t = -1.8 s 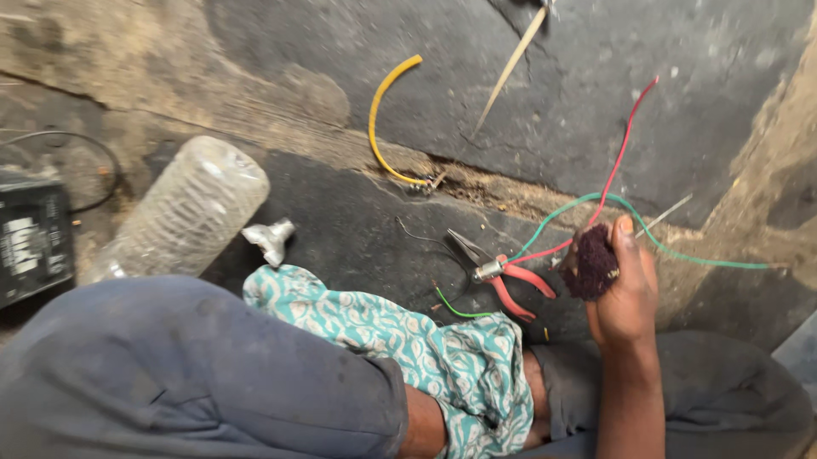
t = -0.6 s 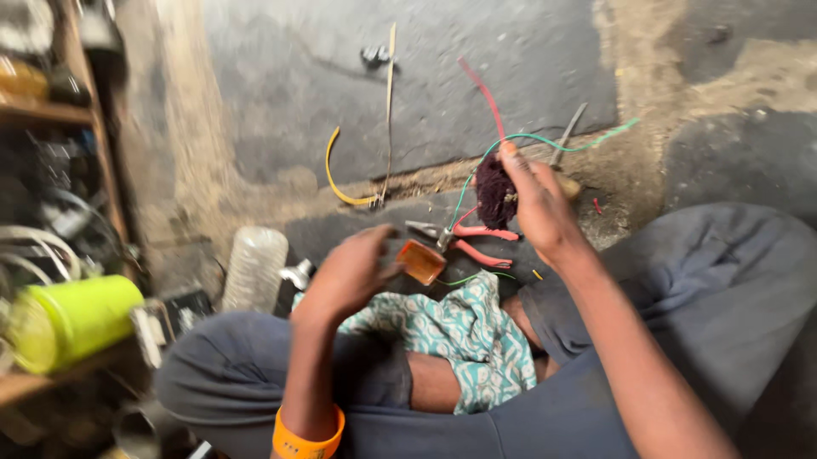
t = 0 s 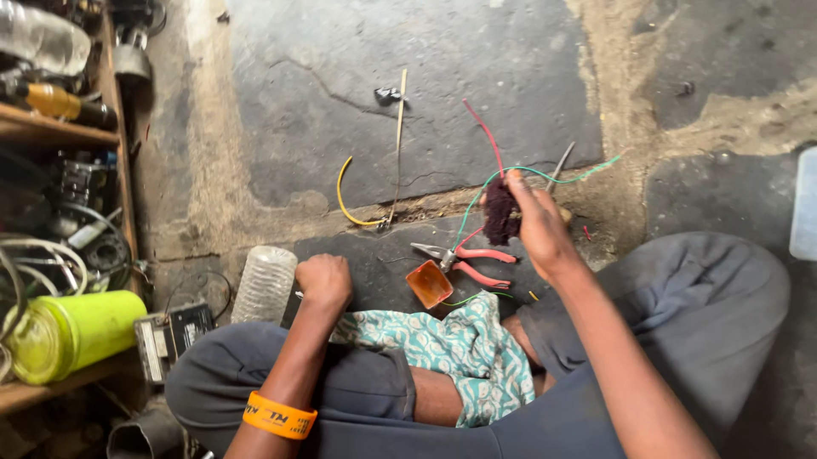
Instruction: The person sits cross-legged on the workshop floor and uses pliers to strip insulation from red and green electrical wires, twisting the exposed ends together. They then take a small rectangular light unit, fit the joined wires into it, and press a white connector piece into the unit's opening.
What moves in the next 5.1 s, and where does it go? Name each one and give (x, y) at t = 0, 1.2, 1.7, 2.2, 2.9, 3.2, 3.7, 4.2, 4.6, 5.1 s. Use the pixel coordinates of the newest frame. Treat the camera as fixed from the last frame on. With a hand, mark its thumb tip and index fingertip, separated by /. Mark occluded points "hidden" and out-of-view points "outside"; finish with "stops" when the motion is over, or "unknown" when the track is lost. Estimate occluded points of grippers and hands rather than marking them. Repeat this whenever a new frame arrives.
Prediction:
dark maroon cleaning rag: (500, 212) (483, 194) (481, 226) (498, 203) (471, 229) (479, 211) (463, 255) (553, 198) (523, 193) (498, 212)
silver rectangular light reflector: hidden (429, 214) (441, 239) (424, 242) (439, 251) (428, 246) (417, 252) (403, 261) (397, 249) (392, 228)
left hand: (335, 270)/(335, 272) (433, 182)/(445, 215) (458, 194)/(451, 204) (444, 197)/(465, 212) (455, 187)/(466, 224) (439, 180)/(465, 227) (462, 207)/(462, 236) (421, 192)/(465, 248) (421, 190)/(440, 212) (373, 163)/(429, 214)
right hand: (516, 174)/(487, 198) (493, 206)/(493, 180) (470, 230)/(460, 214) (504, 202)/(483, 198) (478, 233)/(464, 216) (489, 218)/(474, 203) (464, 249)/(456, 250) (560, 175)/(554, 184) (545, 175)/(523, 175) (509, 193)/(497, 185)

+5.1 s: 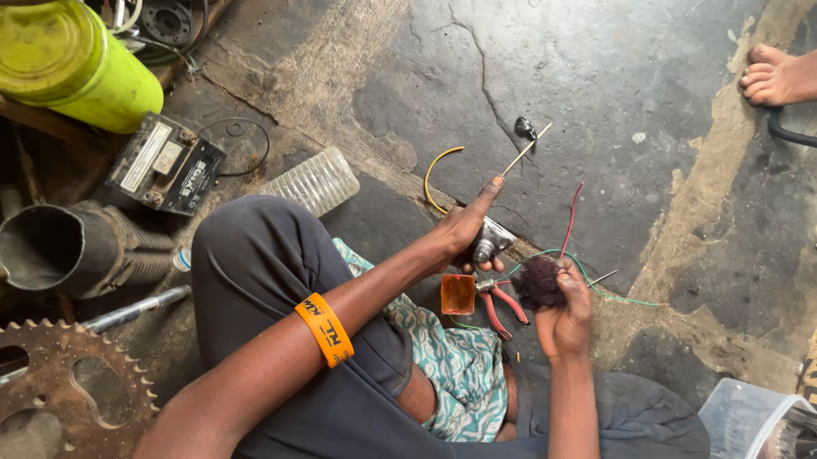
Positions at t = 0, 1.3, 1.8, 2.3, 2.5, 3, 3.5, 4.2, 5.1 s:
dark maroon cleaning rag: (539, 283) (538, 287) (516, 285) (529, 281) (524, 284) (533, 281) (522, 287) (514, 291) (515, 290)
silver rectangular light reflector: (492, 240) (493, 254) (494, 245) (500, 254) (502, 254) (505, 258) (501, 249) (504, 246) (509, 247)
left hand: (496, 176)/(492, 245) (527, 245)/(493, 257) (504, 219)/(491, 246) (505, 228)/(499, 258) (505, 229)/(502, 259) (513, 235)/(498, 258) (510, 238)/(487, 259) (516, 243)/(492, 230) (519, 248)/(502, 238)
right hand: (562, 277)/(552, 264) (555, 275)/(544, 263) (530, 280)/(524, 267) (514, 278)/(521, 260) (512, 277)/(516, 261) (515, 277)/(523, 264) (518, 281)/(519, 266) (515, 279)/(518, 268) (515, 289)/(520, 273)

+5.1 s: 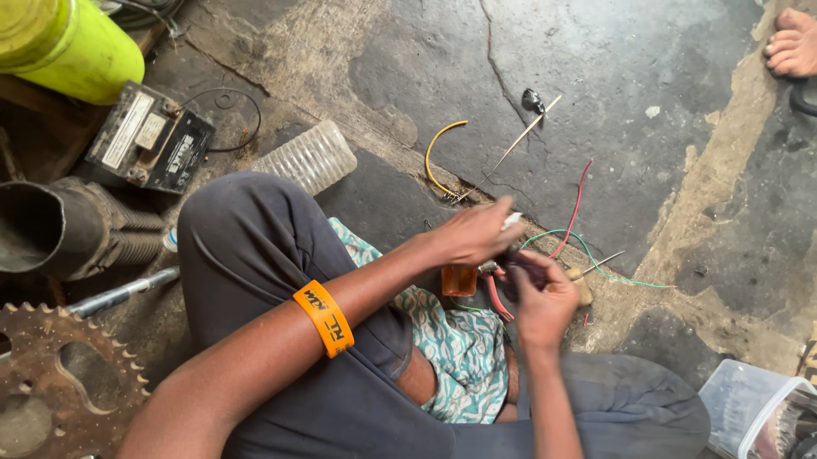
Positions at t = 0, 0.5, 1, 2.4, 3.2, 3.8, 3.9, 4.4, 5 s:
dark maroon cleaning rag: (518, 270) (533, 277) (515, 281) (515, 317) stops
silver rectangular light reflector: (512, 226) (524, 236) (531, 231) (514, 232) (518, 241) (522, 244) (523, 244) (509, 210) (507, 233)
bulb socket with red and green wires: (489, 266) (489, 266) (489, 266) (489, 266) (488, 271) (488, 265) (487, 264) (526, 253) (542, 247)
small light bulb: (481, 268) (481, 268) (481, 268) (481, 268) (481, 273) (480, 264) (479, 263) (516, 250) (531, 241)
left hand: (522, 227)/(504, 217) (534, 245)/(521, 225) (544, 242)/(530, 228) (496, 256)/(530, 220) (501, 263)/(537, 229) (504, 266)/(536, 231) (507, 266)/(535, 229) (512, 241)/(521, 196) (493, 245)/(526, 221)
right hand: (517, 269)/(522, 253) (526, 274)/(530, 267) (531, 268)/(522, 262) (535, 274)/(540, 250) (492, 280)/(501, 268) (494, 276)/(505, 266) (496, 277)/(506, 266) (533, 262)/(538, 249) (548, 261)/(554, 244)

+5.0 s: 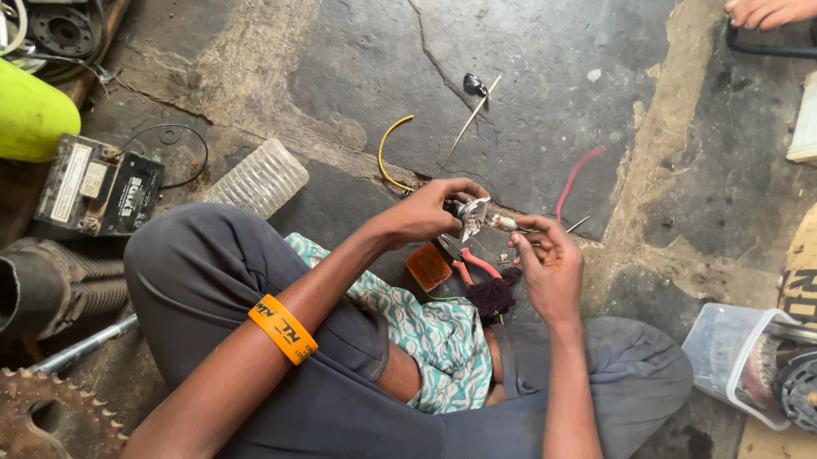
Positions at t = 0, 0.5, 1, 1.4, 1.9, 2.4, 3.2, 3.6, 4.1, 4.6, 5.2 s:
silver rectangular light reflector: (471, 217) (475, 230) (481, 224) (476, 204) (462, 196) (467, 192) (459, 189) (466, 200) (464, 252) stops
bulb socket with red and green wires: (507, 224) (502, 242) (501, 235) (511, 223) (490, 231) (488, 232) (489, 230) (492, 228) (513, 222) (496, 227) (494, 217)
left hand: (459, 231)/(488, 202) (466, 256)/(491, 219) (472, 249)/(482, 209) (481, 208)/(472, 217) (474, 204)/(464, 212) (475, 206)/(459, 209) (468, 198)/(455, 203) (464, 217)/(452, 198) (468, 216)/(465, 206) (487, 217)/(489, 211) (484, 214)/(484, 210)
right hand: (515, 237)/(518, 220) (490, 247)/(494, 230) (499, 246)/(502, 226) (519, 238)/(523, 221) (497, 247)/(502, 232) (493, 247)/(497, 232) (494, 247)/(496, 229) (498, 245)/(502, 226) (512, 236)/(510, 224) (496, 242)/(496, 230) (500, 250)/(510, 225)

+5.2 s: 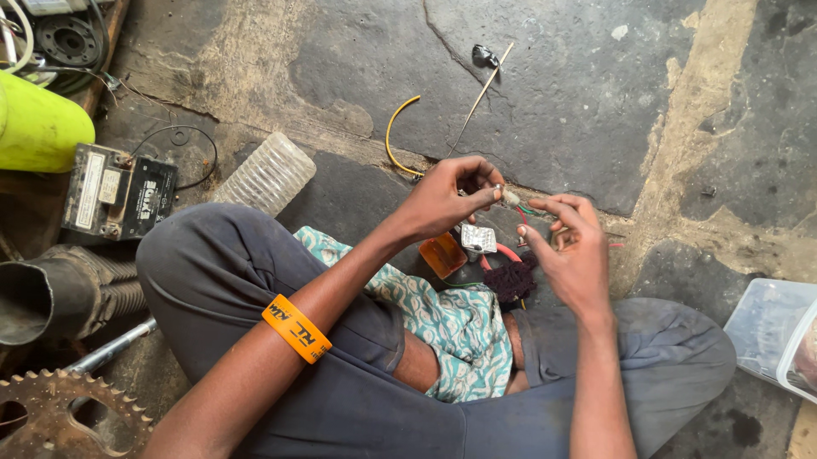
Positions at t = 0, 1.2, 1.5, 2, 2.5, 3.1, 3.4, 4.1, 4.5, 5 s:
silver rectangular light reflector: (477, 238) (492, 246) (494, 245) (487, 228) (473, 216) stops
bulb socket with red and green wires: (511, 198) (529, 182) (529, 182) (514, 184) (515, 171) (536, 242) (537, 246) (527, 246) (533, 229) (516, 178)
small light bulb: (499, 191) (519, 172) (519, 171) (504, 175) (520, 155) hidden hidden hidden hidden hidden
left hand: (500, 195)/(501, 190) (471, 256)/(512, 227) (478, 264)/(511, 225) (513, 217)/(509, 206) (514, 189)/(530, 185) (522, 256)/(520, 239) (517, 257)/(515, 241) (525, 262)/(505, 244) (525, 251)/(514, 227) (516, 182)/(512, 192)
right hand: (520, 232)/(529, 205) (545, 218)/(548, 205) (545, 217)/(548, 206) (527, 223)/(529, 210) (530, 224)/(525, 215) (553, 223)/(538, 247) (552, 223)/(548, 257) (545, 224)/(533, 253) (558, 205)/(553, 220) (530, 211)/(520, 199)

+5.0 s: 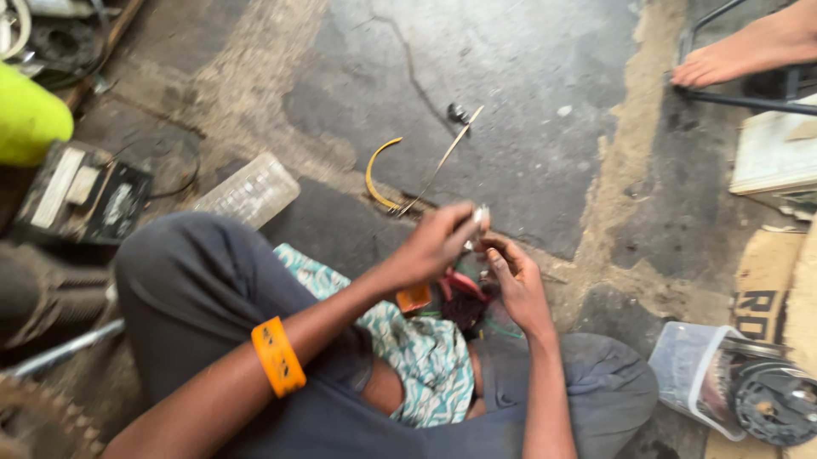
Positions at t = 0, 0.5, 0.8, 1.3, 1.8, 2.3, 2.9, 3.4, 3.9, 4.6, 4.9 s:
silver rectangular light reflector: (447, 245) (447, 245) (447, 245) (447, 245) (447, 245) (447, 245) (454, 244) (470, 256) (479, 269) (505, 256) (508, 259)
bulb socket with red and green wires: (480, 219) (422, 178) (412, 180) (409, 175) (416, 173) (449, 175) (632, 233) (670, 232) (615, 210) (557, 239) (561, 241)
left hand: (480, 223)/(475, 231) (411, 125)/(424, 146) (400, 118)/(414, 138) (400, 128)/(414, 146) (420, 164)/(424, 181) (432, 179)/(431, 195) (442, 260)/(435, 244) (459, 277)/(457, 254) (462, 286)/(463, 264) (474, 273)/(483, 247) (477, 267)/(482, 247)
right hand: (489, 251)/(481, 240) (479, 274)/(467, 289) (464, 320)/(458, 331) (479, 325)/(477, 327) (507, 320)/(501, 320) (530, 318)/(519, 317) (517, 264)/(511, 256) (523, 259)/(521, 246) (501, 265)/(497, 251) (503, 256)/(513, 251) (518, 259)/(523, 253)

